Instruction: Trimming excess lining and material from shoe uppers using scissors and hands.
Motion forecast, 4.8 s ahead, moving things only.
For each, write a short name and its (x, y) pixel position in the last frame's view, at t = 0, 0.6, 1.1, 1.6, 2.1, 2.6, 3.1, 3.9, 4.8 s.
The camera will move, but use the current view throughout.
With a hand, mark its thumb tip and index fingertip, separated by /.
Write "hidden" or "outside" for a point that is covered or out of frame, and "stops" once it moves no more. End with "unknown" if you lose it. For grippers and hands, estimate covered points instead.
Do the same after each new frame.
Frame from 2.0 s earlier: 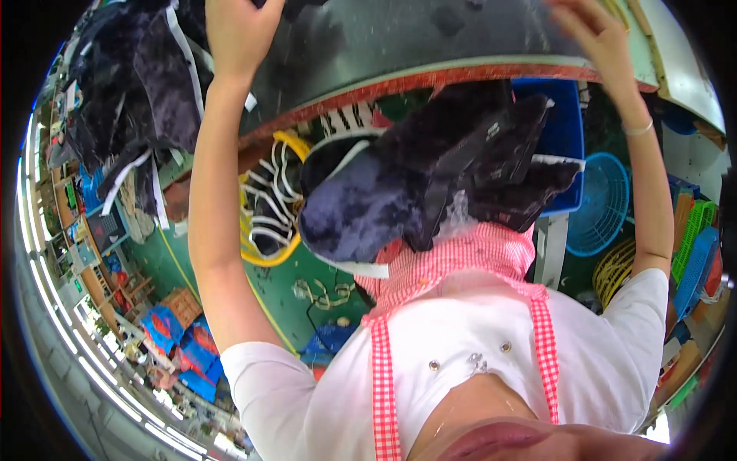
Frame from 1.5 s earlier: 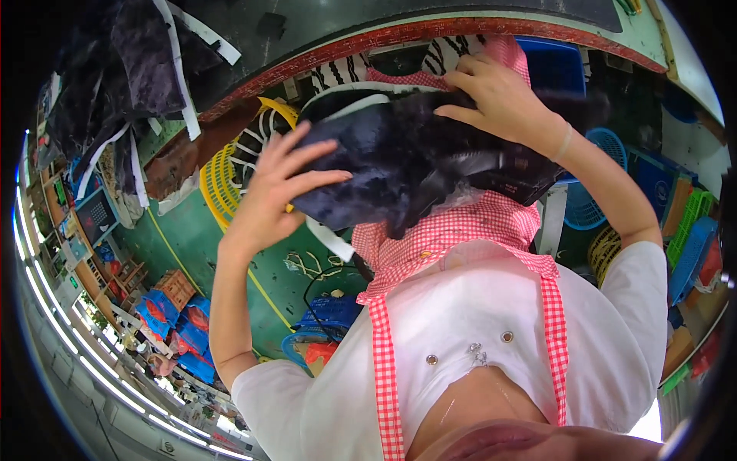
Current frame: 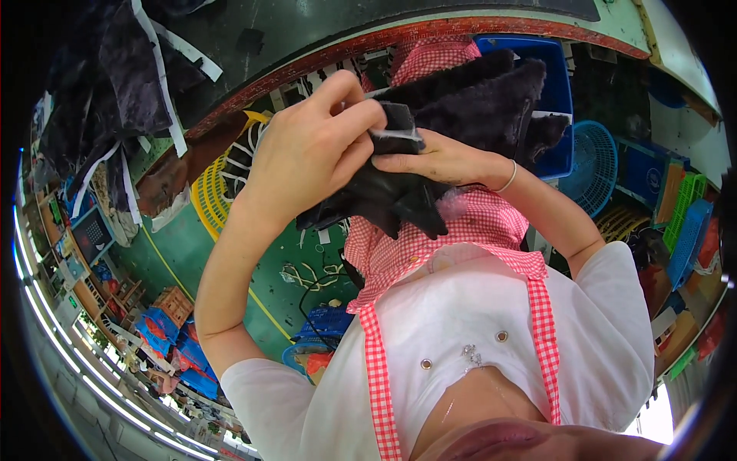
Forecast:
black fur-lined boot upper with white trim: (409, 144) (410, 144) (408, 143) (400, 156) (395, 162) (397, 162) (400, 164) (391, 175) (427, 140)
left hand: (367, 138)/(369, 127) (387, 161)/(386, 125) (391, 142)/(390, 131) (392, 154)/(386, 132) (399, 145)/(395, 140) (400, 145)/(396, 139) (403, 145)/(396, 141) (406, 152)/(406, 144) (397, 165)/(412, 151)
right hand: (376, 165)/(369, 160) (429, 33)/(438, 33) outside (446, 33)/(441, 30) (411, 121)/(412, 124) (414, 116)/(406, 114) (428, 135)/(411, 122) (419, 137)/(375, 101) (508, 90)/(522, 86)

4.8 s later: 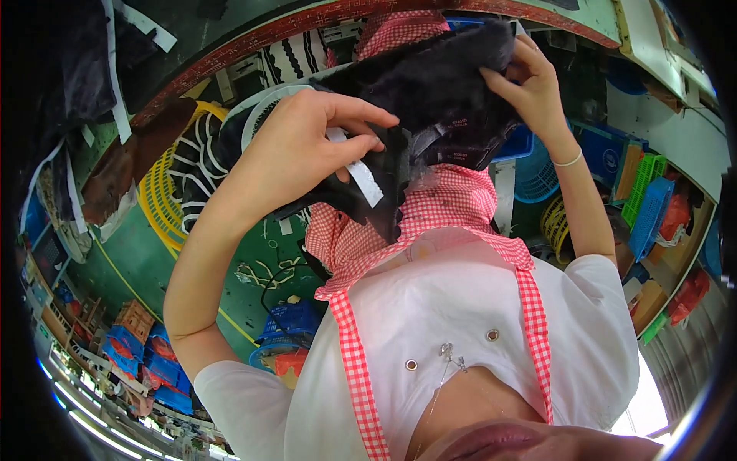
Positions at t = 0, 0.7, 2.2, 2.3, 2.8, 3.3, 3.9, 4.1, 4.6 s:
black fur-lined boot upper with white trim: (403, 115) (392, 134) (378, 159) (378, 159) (374, 158) (364, 176) (349, 155) (360, 53) (273, 1)
left hand: (370, 143)/(384, 129) (387, 140)/(388, 129) (362, 140)/(366, 127) (364, 141)/(368, 128) (364, 139)/(364, 124) (368, 111)/(367, 115) (381, 158)/(362, 135) (323, 76)/(337, 29) (294, 51)/(296, 26)
right hand: (483, 68)/(497, 65) (415, 112)/(407, 66) (403, 144)/(413, 113) (398, 142)/(408, 108) (395, 139)/(411, 106) (392, 138)/(388, 128) (397, 163)/(386, 162) (436, 75)/(465, 46) (357, 43)/(350, 3)

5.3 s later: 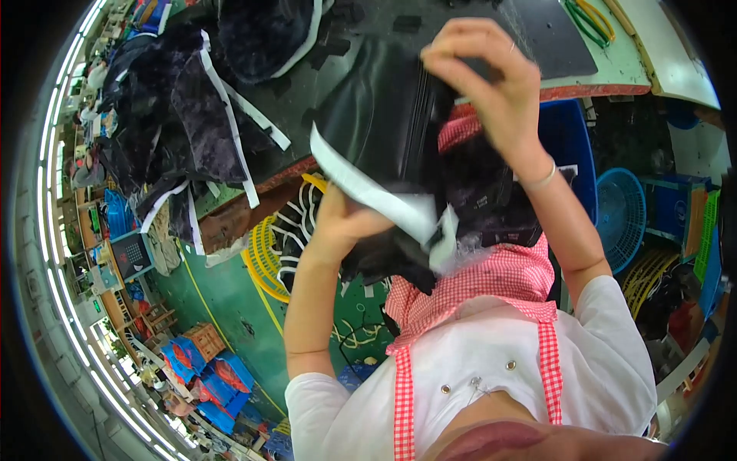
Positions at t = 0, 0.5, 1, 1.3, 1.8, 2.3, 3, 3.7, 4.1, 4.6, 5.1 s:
black fur-lined boot upper with white trim: (380, 133) (392, 168) (391, 140) (430, 267) (437, 237) (436, 245) (438, 240) (434, 235) (435, 230) (416, 269) (385, 277)
scissors with green and yellow handles: (585, 16) (585, 16) (585, 16) (585, 16) (602, 31) (463, 140) (468, 160) (481, 169) (472, 140) (476, 123) (482, 203)
small black zipper slider: (424, 58) (411, 124) (462, 107) hidden hidden hidden hidden hidden hidden (438, 327) (385, 327)
clear plastic film scrap: hidden hidden hidden hidden hidden (440, 113) (453, 165) (473, 167) (448, 215) (410, 249) (384, 225)
left hand: (374, 218)/(399, 167) (331, 191)/(375, 143) (387, 211)/(335, 133) (389, 246)/(437, 218) (403, 210)/(404, 197) (418, 221)/(421, 215) (421, 208)/(421, 205) (429, 195)/(420, 189) (438, 171)/(444, 158) (439, 234)/(442, 226) (421, 213)/(428, 201)
right hand: (437, 73)/(435, 57) (414, 145)/(439, 111) (464, 125)/(471, 113) (613, 30)/(613, 16) (617, 44)/(621, 31) (463, 192)/(466, 173) (464, 200)/(471, 172) (468, 192)/(473, 163) (454, 208)/(462, 168) (481, 164)/(480, 156) (498, 257)/(512, 211)

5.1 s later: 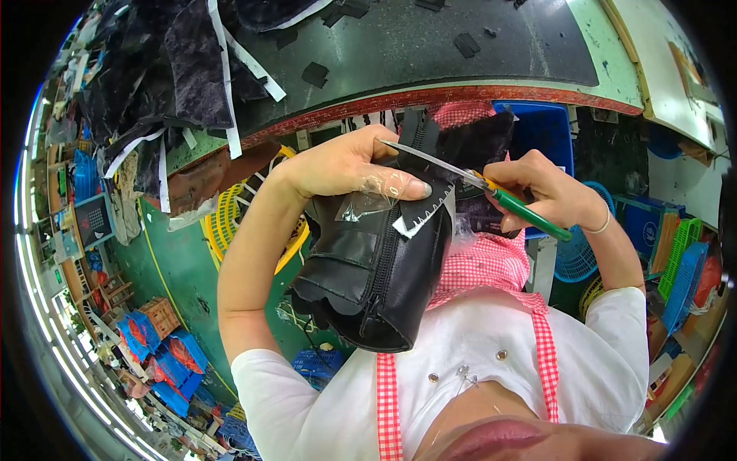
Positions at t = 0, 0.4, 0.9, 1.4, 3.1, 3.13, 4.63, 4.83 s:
black fur-lined boot upper with white trim: (374, 254) outside outside (210, 32) (266, 25) stops
black fur-lined boot upper with white trim: (472, 144) (472, 144) (472, 144) (419, 193) (470, 194) (471, 195) (420, 186) (418, 186)
scissors with green and yellow handles: (484, 184) (590, 51) (600, 61) stops
clear plastic film scrap: (368, 201) (367, 139) (367, 67) stops
left hand: (424, 185)/(427, 176) (334, 69)/(315, 40) outside/(287, 8) outside (416, 196)/(424, 167) (417, 196)/(425, 168) (425, 178)/(424, 175) (426, 176)/(421, 176)
right hand: (497, 240)/(507, 198) (587, 55)/(598, 56) (526, 81)/(519, 68) (417, 170)/(419, 151) (494, 56)/(487, 49) (496, 44)/(489, 34) (451, 155)/(448, 146) (444, 165)/(441, 148)

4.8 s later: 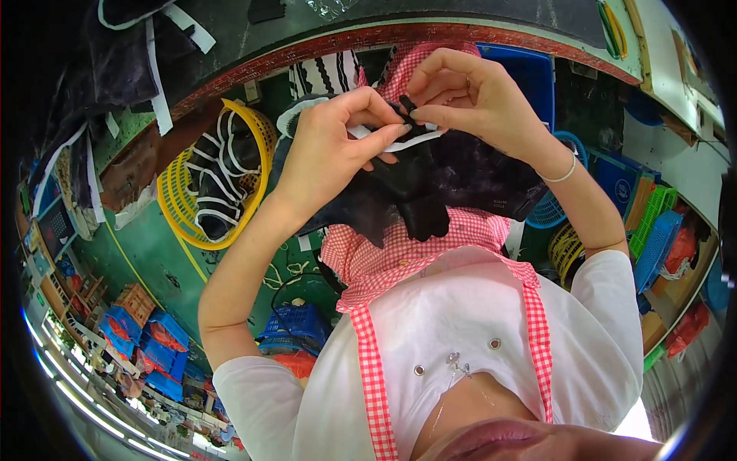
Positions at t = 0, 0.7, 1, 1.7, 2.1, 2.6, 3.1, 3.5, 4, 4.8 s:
black fur-lined boot upper with white trim: (412, 175) (427, 183) (429, 171) (412, 181) (403, 175) (414, 178) (408, 183) (411, 187) stops
small black zipper slider: (408, 106) (418, 133) hidden hidden hidden hidden hidden hidden hidden (420, 153)
left hand: (399, 128)/(392, 128) (397, 136)/(399, 132) (374, 131)/(378, 131) (374, 147)/(379, 143) (378, 146)/(383, 142) (383, 140)/(388, 138) (395, 147)/(394, 135) (395, 153)/(396, 142) (399, 152)/(400, 141) (406, 146)/(404, 138)
right hand: (424, 116)/(419, 94) (446, 143)/(447, 124) (534, 168)/(540, 196) (449, 161)/(430, 126) (431, 158)/(436, 115) (451, 144)/(449, 126) (427, 154)/(425, 131) (428, 164)/(429, 149) (430, 158)/(430, 142) (433, 162)/(437, 140)

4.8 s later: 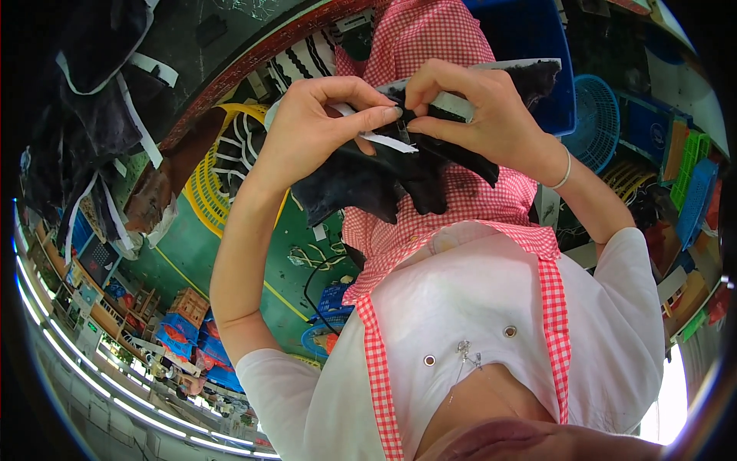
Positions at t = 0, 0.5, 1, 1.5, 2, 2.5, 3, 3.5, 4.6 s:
black fur-lined boot upper with white trim: (401, 159) (393, 149) (374, 17) (308, 9) (303, 12) (313, 21) (326, 21) (344, 37) outside
small black zipper slider: (405, 121) (408, 174) hidden hidden hidden hidden (371, 8) outside hidden
left hand: (389, 116)/(389, 109) (371, 109)/(368, 95) (312, 97)/(318, 7) (287, 66)/(291, 29) (312, 46)/(323, 10) (329, 83)/(351, 54) (366, 84)/(366, 52) (388, 85)/(379, 57) unknown
right hand: (421, 128)/(417, 105) (424, 173)/(423, 166) (450, 108)/(486, 81) (359, 61)/(361, 7) (358, 49)/outside (388, 43)/(388, 9) (412, 36)/(400, 8) outside (381, 36)/(407, 5)

